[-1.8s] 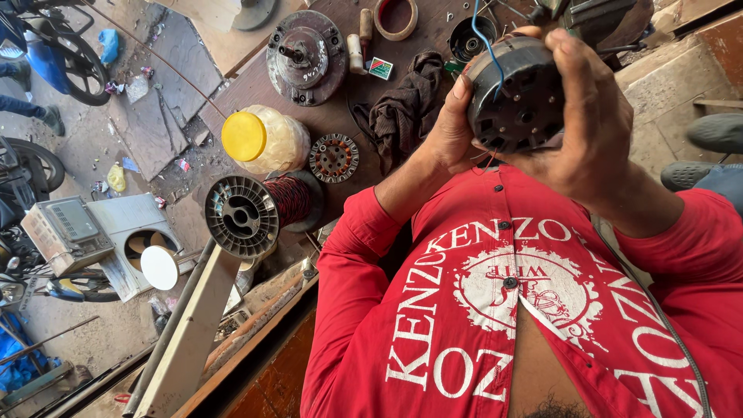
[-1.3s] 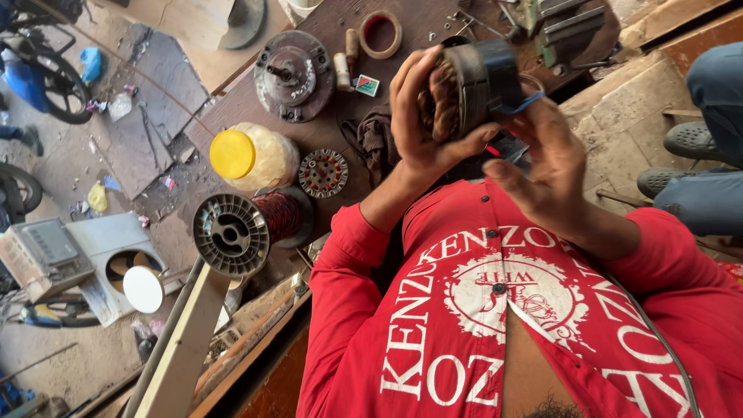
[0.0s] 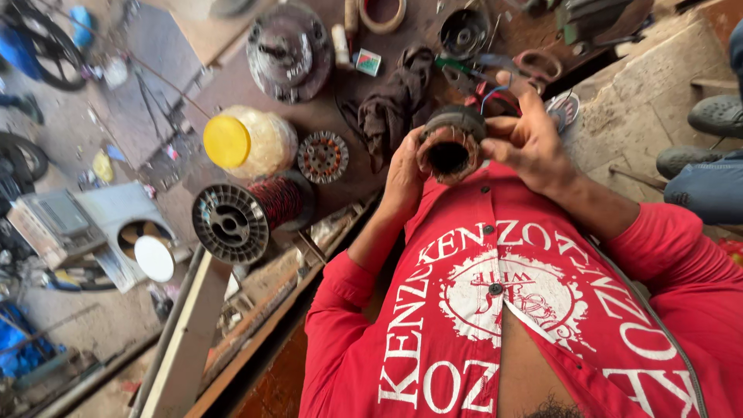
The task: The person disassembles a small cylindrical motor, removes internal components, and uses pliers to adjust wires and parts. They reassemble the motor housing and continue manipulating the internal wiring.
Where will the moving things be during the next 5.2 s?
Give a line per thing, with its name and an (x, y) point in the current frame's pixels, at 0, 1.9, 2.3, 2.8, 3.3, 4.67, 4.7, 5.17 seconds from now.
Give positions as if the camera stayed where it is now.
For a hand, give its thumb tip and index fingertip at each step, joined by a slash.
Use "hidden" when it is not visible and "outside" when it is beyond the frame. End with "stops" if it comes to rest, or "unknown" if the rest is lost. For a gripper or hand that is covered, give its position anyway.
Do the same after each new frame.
motor stator with copper windings and black housing: (452, 144) (394, 141) (419, 121) (421, 117) (424, 120) (432, 120) stops
metal rotor with shaft: hidden hidden hidden (459, 116) (424, 118) (425, 122) stops
left hand: (410, 131)/(437, 122) (365, 141)/(392, 122) (389, 119)/(419, 106) (391, 115)/(407, 102) (399, 115)/(415, 103) (404, 117)/(422, 107) stops
right hand: (488, 146)/(501, 72) (533, 19)/(531, 33) (561, 58)/(557, 71) (497, 117)/(492, 110) (452, 117)/(448, 109) (437, 130)/(438, 120) (437, 130)/(439, 120) (434, 133)/(432, 122)

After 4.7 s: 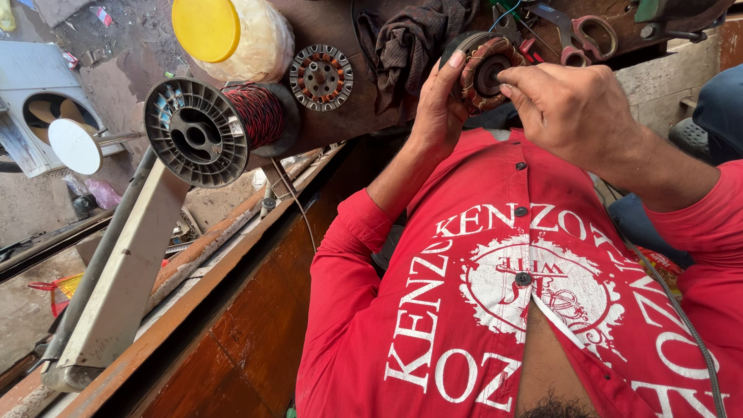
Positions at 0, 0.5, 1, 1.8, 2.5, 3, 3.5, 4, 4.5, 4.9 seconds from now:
motor stator with copper windings and black housing: (482, 72) (486, 73) (489, 77) (420, 113) (433, 90) (474, 69) (473, 72) (476, 73) (476, 65) (592, 31)
metal rotor with shaft: (492, 77) (493, 81) (493, 79) (422, 116) (435, 91) hidden hidden hidden (521, 91) (533, 91)
dark metal motor end cap: hidden hidden hidden hidden outside (504, 78) (498, 79) (499, 84) (500, 79) (662, 18)
left hand: (452, 61)/(471, 52) (457, 59)/(473, 56) (455, 61)/(490, 57) (390, 103)/(425, 93) (399, 78)/(434, 68) (445, 56)/(477, 53) (444, 56)/(474, 57) (450, 58)/(478, 57) (441, 54)/(482, 49) (544, 138)/(520, 55)

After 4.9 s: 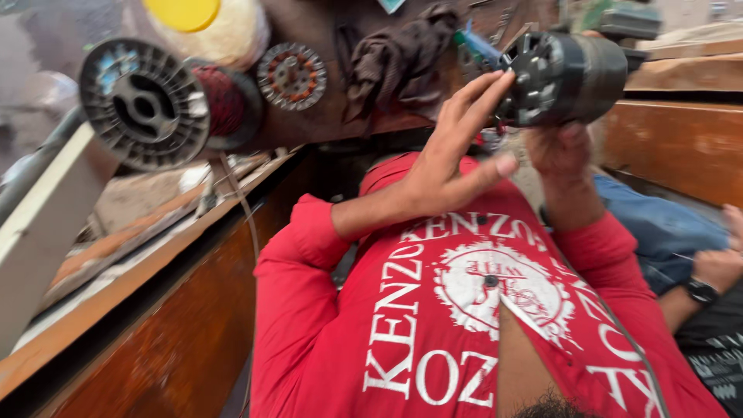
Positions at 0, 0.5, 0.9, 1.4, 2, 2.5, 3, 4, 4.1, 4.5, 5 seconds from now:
motor stator with copper windings and black housing: (546, 79) (549, 75) (507, 52) (530, 59) (538, 56) (552, 55) (588, 47) (581, 50) (571, 58) (532, 105) (433, 72)
metal rotor with shaft: (492, 122) (515, 121) (538, 120) (528, 135) (532, 142) (543, 142) (570, 147) (569, 148) (574, 166) (550, 183) (474, 147)
dark metal motor end cap: (597, 78) (595, 78) (530, 93) (531, 109) (534, 113) (544, 113) (574, 113) (573, 112) (574, 113) (543, 146) (464, 91)
left hand: (505, 159)/(493, 85) (537, 135)/(541, 64) (459, 80)/(472, 13) (467, 74)/(501, 15) (463, 69)/(493, 28) (473, 64)/(499, 28) (506, 56)/(541, 27) (517, 147)/(547, 17) (524, 157)/(532, 20) (507, 182)/(524, 63) (467, 120)/(421, 28)
right hand: (572, 125)/(575, 59) (572, 130)/(551, 64) (462, 126)/(603, 40) (476, 139)/(622, 56) (496, 147)/(632, 70) (508, 158)/(641, 68) (529, 151)/(690, 65) (529, 143)/(667, 65) (550, 218)/(675, 66) (643, 136)/(551, 60) (485, 118)/(510, 87)

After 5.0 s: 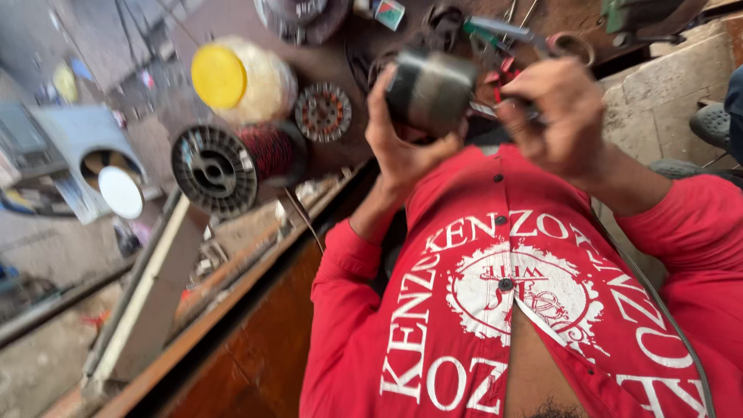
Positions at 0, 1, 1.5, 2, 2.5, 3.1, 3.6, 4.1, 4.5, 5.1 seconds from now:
motor stator with copper windings and black housing: (418, 88) (396, 112) (408, 104) (402, 101) (413, 62) (440, 53) (465, 50) (479, 43) (480, 82) (400, 118)
metal rotor with shaft: (477, 144) (405, 116) (411, 103) (422, 105) (464, 74) (481, 76) (487, 97) (494, 118) (499, 135) (486, 122)
dark metal motor end cap: (453, 95) (400, 114) (411, 101) (416, 104) (441, 68) (466, 63) (487, 62) (497, 60) (491, 108) (403, 119)
red-handled pliers: (499, 77) (499, 77) (526, 63) (476, 68) (528, 40) stops
long thin metal bolt: outside outside outside outside outside outside outside outside outside (529, 24)
left hand: (465, 120)/(395, 55) (385, 120)/(384, 102) (390, 106)/(403, 90) (401, 102)/(394, 81) (449, 81)/(395, 47) (470, 81)/(420, 24) (494, 81)/(465, 25) (502, 82)/(479, 20) (475, 132)/(465, 59) (379, 137)/(389, 99)
right hand: (478, 115)/(498, 77) (523, 72)/(542, 58) (517, 96)/(526, 37) (483, 88)/(473, 40) (477, 98)/(482, 64) (489, 92)/(489, 84) (510, 86)/(517, 82) (556, 69)/(536, 76) (536, 6)/(505, 20) outside

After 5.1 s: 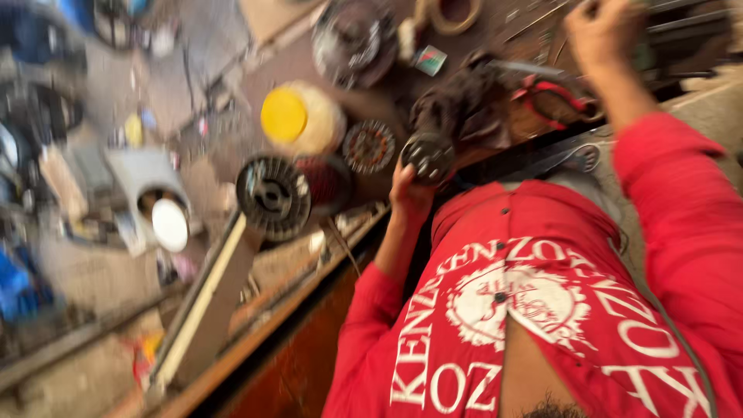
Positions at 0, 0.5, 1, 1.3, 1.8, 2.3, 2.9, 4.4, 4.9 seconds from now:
motor stator with copper windings and black housing: (426, 156) (456, 126) (454, 122) (452, 118) (461, 119) (464, 124) (477, 134) (446, 103) (438, 108)
metal rotor with shaft: (501, 160) (491, 150) (500, 142) (505, 138) (509, 142) hidden hidden hidden hidden
dark metal motor end cap: (428, 157) (479, 139) (482, 131) (480, 126) (485, 129) (486, 135) (490, 148) (466, 103) (456, 106)
long thin metal bolt: (542, 80) (522, 105) (509, 124) (518, 126) (517, 125) hidden hidden hidden hidden
left hand: (407, 171)/(417, 140) (466, 151)/(449, 113) (474, 145)/(447, 107) (485, 148)/(442, 102) (490, 150)/(448, 101) (489, 156)/(453, 107) (489, 170)/(471, 112) (458, 113)/(430, 92) (446, 120)/(428, 100)
right hand: (588, 11)/(589, 21) (541, 99)/(563, 89) (517, 134)/(530, 126) (529, 132)/(538, 127) (531, 137)/(541, 135) (505, 132)/(504, 151) (510, 156)/(525, 87) (519, 74)/(527, 73) (476, 103)/(479, 99)

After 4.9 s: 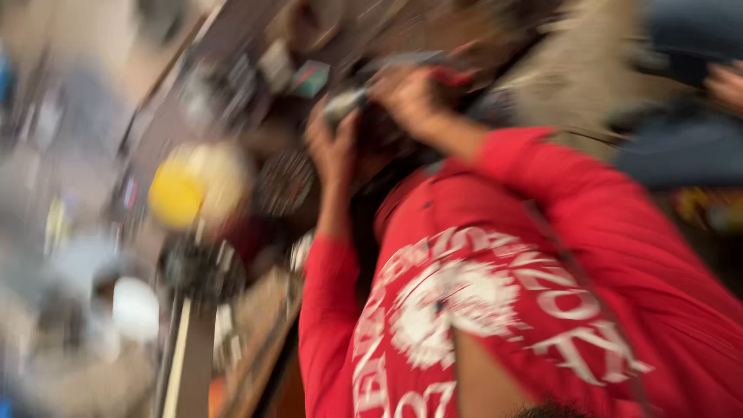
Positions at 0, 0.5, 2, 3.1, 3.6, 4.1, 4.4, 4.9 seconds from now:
motor stator with copper windings and black housing: (339, 107) (340, 108) (333, 119) (333, 87) (317, 107) (302, 103) (295, 112) (305, 117)
dark metal motor end cap: (355, 99) (359, 99) (348, 112) (352, 81) (327, 99) (317, 97) (310, 106) (320, 112)
left hand: (351, 117)/(327, 102) (351, 111)/(326, 93) (347, 122)/(320, 103) (346, 106)/(318, 88) (336, 96)/(301, 75) (321, 105)/(294, 84) (318, 110)/(292, 87) (318, 117)/(291, 96)
right hand: (373, 89)/(375, 84) (373, 75)/(375, 86) (359, 103)/(372, 85) (364, 96)/(386, 83) (334, 90)/(358, 83) (325, 101)/(347, 90) (314, 102)/(331, 103) (317, 96)/(328, 113)

